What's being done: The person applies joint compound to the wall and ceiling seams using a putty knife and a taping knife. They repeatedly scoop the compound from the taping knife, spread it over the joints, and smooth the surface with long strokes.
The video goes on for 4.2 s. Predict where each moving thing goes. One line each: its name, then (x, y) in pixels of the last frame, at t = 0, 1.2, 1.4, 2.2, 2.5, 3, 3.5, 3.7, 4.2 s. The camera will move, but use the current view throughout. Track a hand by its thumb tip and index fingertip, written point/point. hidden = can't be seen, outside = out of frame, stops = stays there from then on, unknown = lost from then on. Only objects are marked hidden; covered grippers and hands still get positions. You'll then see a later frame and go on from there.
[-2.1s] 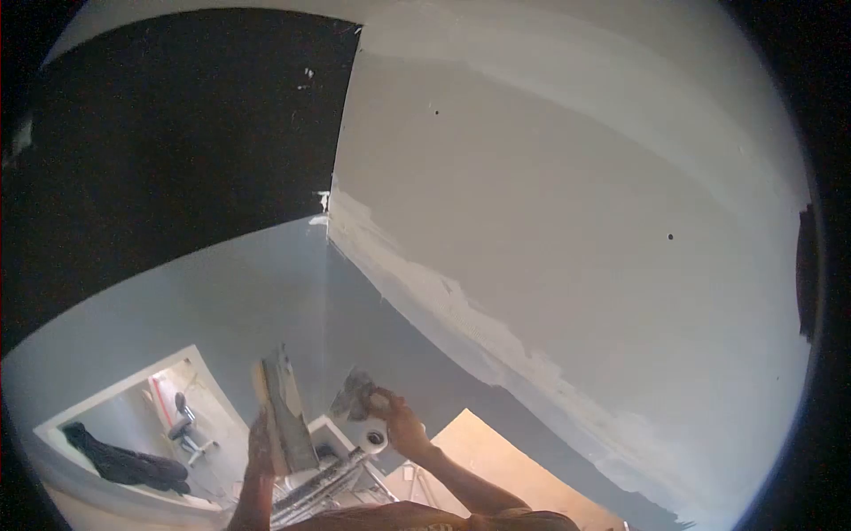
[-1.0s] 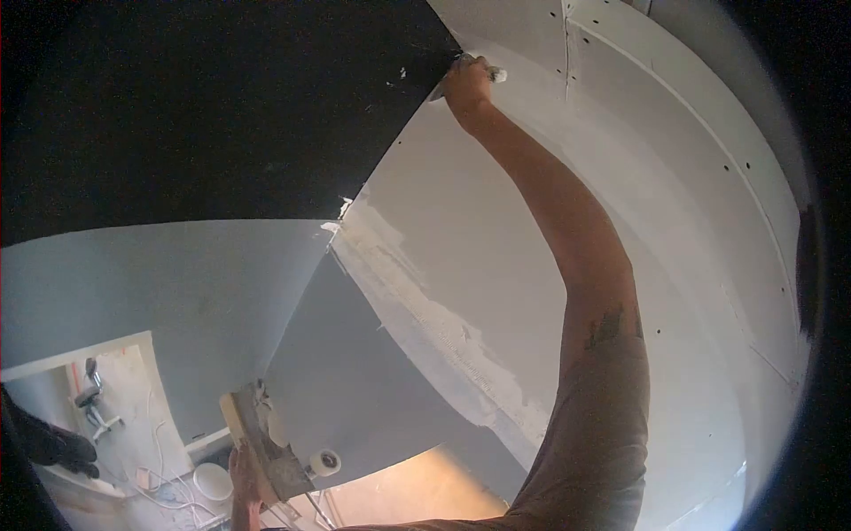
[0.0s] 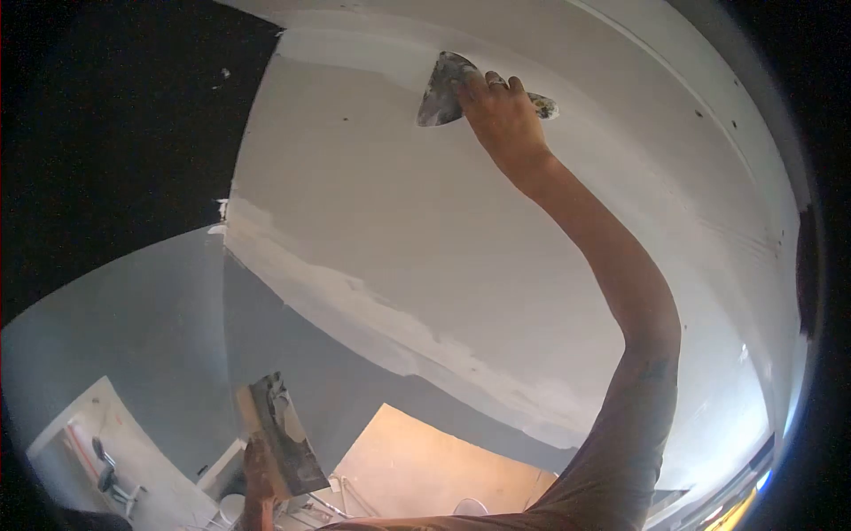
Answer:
putty knife with white handle: (468, 93) (707, 281) (712, 324) (576, 307) (576, 179) (586, 181) (687, 252) (759, 336) (785, 342)
wide rectangular taping knife: (281, 437) (427, 461) (431, 452) (345, 472) (303, 522) outside outside outside outside
left hand: (257, 437)/(269, 429) (402, 459)/(412, 452) (412, 444)/(421, 440) (326, 471)/(337, 459) (286, 527)/(294, 509) outside outside outside outside
right hand: (480, 105)/(476, 90) (712, 295)/(710, 274) (716, 343)/(717, 318) (593, 318)/(567, 305) (588, 188)/(571, 180) (599, 180)/(589, 172) (696, 259)/(685, 245) (764, 345)/(759, 320) (789, 364)/(787, 323)

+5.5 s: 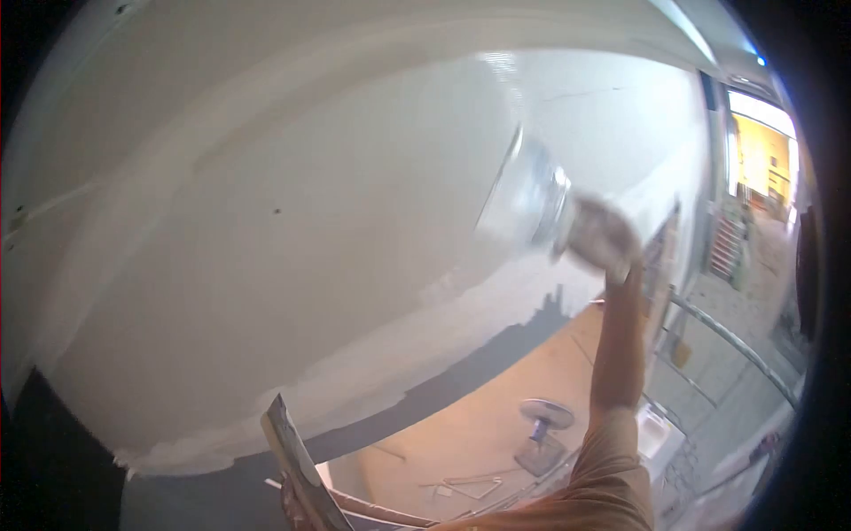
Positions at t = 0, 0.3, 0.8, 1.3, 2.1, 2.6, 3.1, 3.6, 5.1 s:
putty knife with white handle: (548, 212) (498, 408) (569, 473) (578, 501) (650, 408) (670, 439) (694, 492) (738, 406) (712, 302)
wide rectangular taping knife: (303, 467) (408, 440) (476, 442) (549, 423) (604, 420) (597, 398) (608, 397) (634, 365) (673, 286)
left hand: (280, 468)/(297, 458) (371, 426)/(391, 421) (453, 429)/(473, 427) (531, 421)/(536, 413) (586, 405)/(595, 402) (582, 386)/(596, 391) (597, 384)/(608, 388) (624, 355)/(631, 359) (669, 289)/(661, 286)
right hand: (583, 205)/(567, 184) (520, 435)/(506, 406) (564, 498)/(564, 471) (576, 516)/(579, 505) (653, 428)/(661, 398) (670, 468)/(675, 441) (688, 496)/(692, 490) (734, 412)/(735, 408) (721, 305)/(713, 299)

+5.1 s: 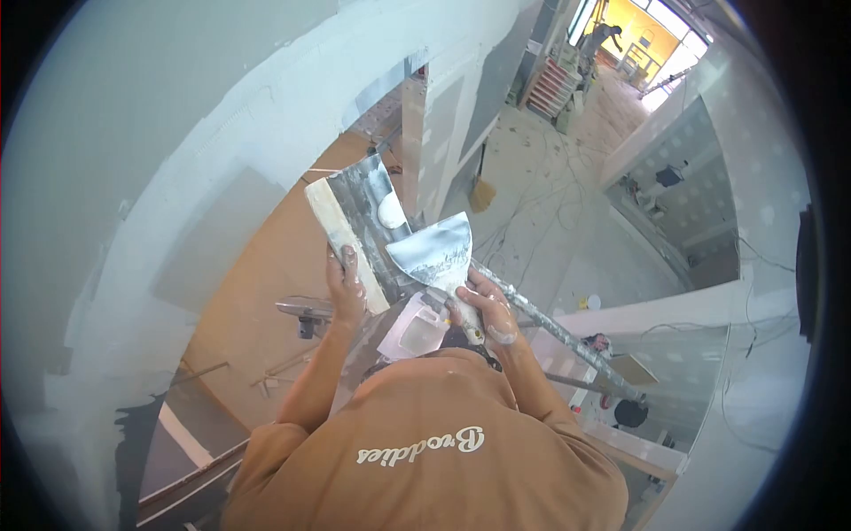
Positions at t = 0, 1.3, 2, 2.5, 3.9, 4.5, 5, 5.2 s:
putty knife with white handle: (445, 272) outside hidden hidden (457, 151) outside hidden hidden
wide rectangular taping knife: (362, 231) (322, 353) (309, 371) (289, 399) (326, 135) (289, 308) (309, 352) (309, 352)
left hand: (347, 242)/(340, 228) (310, 339)/(305, 329) (292, 370)/(290, 358) (266, 408)/(268, 390) (313, 167)/(287, 141) (275, 319)/(266, 307) (306, 368)/(293, 352) (309, 380)/(296, 358)

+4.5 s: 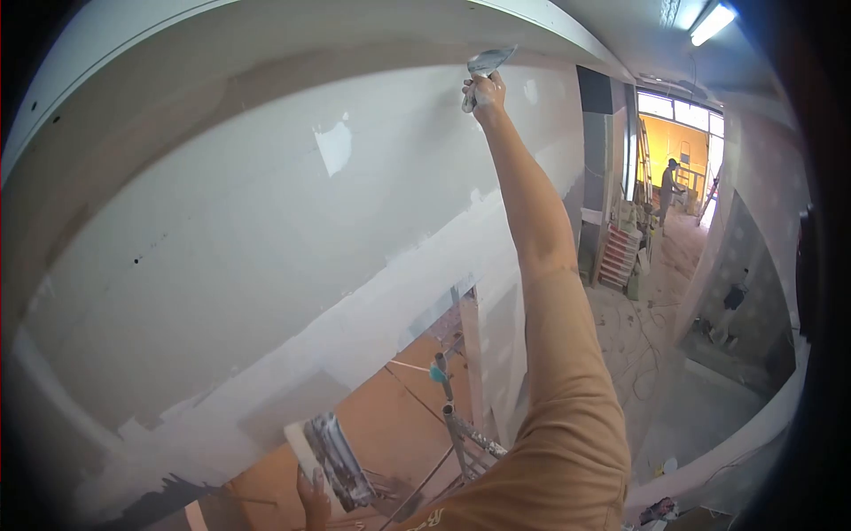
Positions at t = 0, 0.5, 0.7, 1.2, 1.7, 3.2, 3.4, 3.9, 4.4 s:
putty knife with white handle: (483, 72) (467, 54) (442, 54) (344, 58) (228, 83) (336, 365) (399, 149) (395, 49) (271, 75)
wide rectangular taping knife: (330, 463) (332, 494) (330, 494) (304, 510) (294, 501) (274, 415) (280, 428) (289, 494) (285, 499)
left hand: (317, 467)/(314, 458) (325, 502)/(322, 490) (321, 509)/(321, 494) (297, 518)/(296, 505) (278, 507)/(276, 497) (268, 437)/(254, 420) (271, 442)/(261, 427) (279, 504)/(268, 495) (275, 508)/(270, 498)
right hand: (471, 70)/(475, 62) (451, 56)/(458, 48) (423, 52)/(435, 41) (319, 59)/(346, 35) (194, 95)/(238, 60) (352, 376)/(341, 361) (389, 164)/(388, 152) (376, 52)/(385, 39) (246, 84)/(275, 52)

